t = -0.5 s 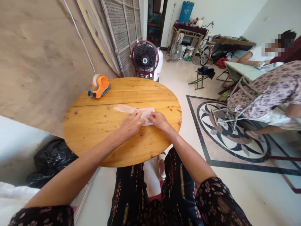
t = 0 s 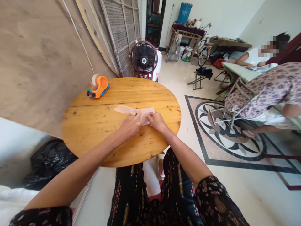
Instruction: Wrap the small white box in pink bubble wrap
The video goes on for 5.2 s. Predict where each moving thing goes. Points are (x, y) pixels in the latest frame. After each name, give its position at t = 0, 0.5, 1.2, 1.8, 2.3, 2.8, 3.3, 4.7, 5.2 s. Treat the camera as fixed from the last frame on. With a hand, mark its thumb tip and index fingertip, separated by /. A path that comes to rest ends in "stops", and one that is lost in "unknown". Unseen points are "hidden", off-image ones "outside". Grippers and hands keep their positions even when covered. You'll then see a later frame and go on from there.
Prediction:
pink bubble wrap: (142, 114) (140, 113) (137, 114) (133, 113) (132, 112) (135, 115) (136, 117) (135, 113) (134, 116)
left hand: (138, 122)/(145, 119) (137, 120)/(140, 122) (135, 120)/(139, 119) (132, 122)/(136, 122) (135, 121)/(133, 121) (134, 121)/(134, 121) (136, 125)/(137, 124) (131, 108)/(129, 109) (132, 107)/(130, 109)
right hand: (146, 115)/(148, 121) (143, 113)/(146, 117) (141, 115)/(140, 117) (140, 120)/(135, 124) (139, 123)/(137, 127) (143, 117)/(137, 118) (141, 122)/(136, 120) (142, 125)/(140, 123) (141, 125)/(138, 122)

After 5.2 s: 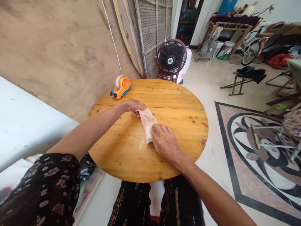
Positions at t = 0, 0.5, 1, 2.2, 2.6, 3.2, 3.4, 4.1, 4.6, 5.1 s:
left hand: (147, 114)/(145, 114) (142, 111)/(137, 109) (137, 112)/(142, 115) unknown

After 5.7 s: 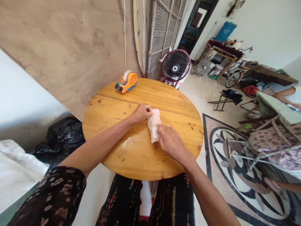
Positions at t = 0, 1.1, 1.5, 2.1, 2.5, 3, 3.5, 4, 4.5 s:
left hand: (152, 114)/(150, 115) (152, 114)/(148, 109) (154, 115)/(149, 117) (156, 115)/(156, 115) (156, 113)/(157, 113) (158, 113)/(157, 115) (161, 115)/(157, 117) (162, 118)/(159, 121) (163, 122)/(161, 124)
right hand: (161, 135)/(156, 133) (161, 135)/(156, 133) (161, 135)/(156, 133) (161, 135)/(156, 133) (160, 135)/(156, 133) (161, 136)/(156, 133) (161, 136)/(157, 134) (154, 142)/(155, 132) (159, 140)/(157, 131)

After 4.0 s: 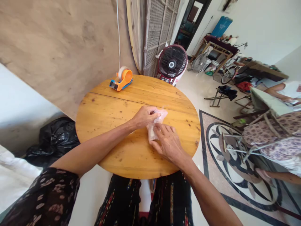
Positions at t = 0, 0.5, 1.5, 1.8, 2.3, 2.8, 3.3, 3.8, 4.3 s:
pink bubble wrap: (155, 122) (156, 124) (157, 132) (159, 135) (159, 135) (159, 136) (159, 136) (158, 137) (158, 135)
left hand: (159, 115)/(156, 119) (160, 120)/(158, 122) (158, 132)/(159, 130) (155, 135)/(160, 132) (153, 136)/(160, 134) (152, 137)/(160, 136) (151, 139)/(158, 138) (153, 141)/(159, 139) (150, 141)/(157, 138)
right hand: (152, 140)/(153, 130) (156, 138)/(154, 129) (158, 138)/(156, 134) (160, 142)/(158, 136) (166, 147)/(164, 135) (166, 141)/(159, 132) (162, 139)/(159, 137) (163, 142)/(159, 138) (161, 140)/(158, 138)

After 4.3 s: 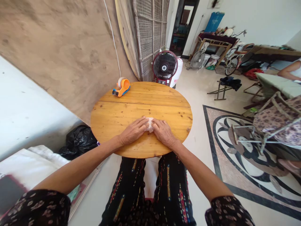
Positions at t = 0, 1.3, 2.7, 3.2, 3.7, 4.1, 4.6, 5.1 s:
left hand: (144, 129)/(149, 127) (147, 118)/(147, 116) (147, 125)/(146, 121) (148, 124)/(147, 113) (148, 125)/(149, 119) (149, 125)/(150, 114) stops
right hand: (153, 128)/(151, 127) (148, 126)/(151, 122) (149, 125)/(152, 122) (149, 126)/(154, 118) (149, 127)/(155, 114) (149, 127)/(156, 113) (152, 121)/(153, 114) (151, 115)/(150, 116)

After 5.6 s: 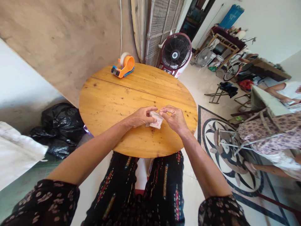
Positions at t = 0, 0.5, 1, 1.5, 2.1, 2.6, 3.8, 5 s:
left hand: (158, 121)/(159, 110) (157, 121)/(159, 113) (153, 121)/(159, 113) (153, 123)/(159, 114) (153, 122)/(158, 114) (153, 121)/(158, 115) (156, 116)/(158, 114) (155, 115)/(156, 109)
right hand: (160, 112)/(158, 115) (158, 118)/(154, 119) (153, 131)/(155, 117) (161, 129)/(167, 114) (158, 123)/(160, 115) (157, 123)/(157, 116) (159, 121)/(155, 114) (162, 121)/(167, 110)

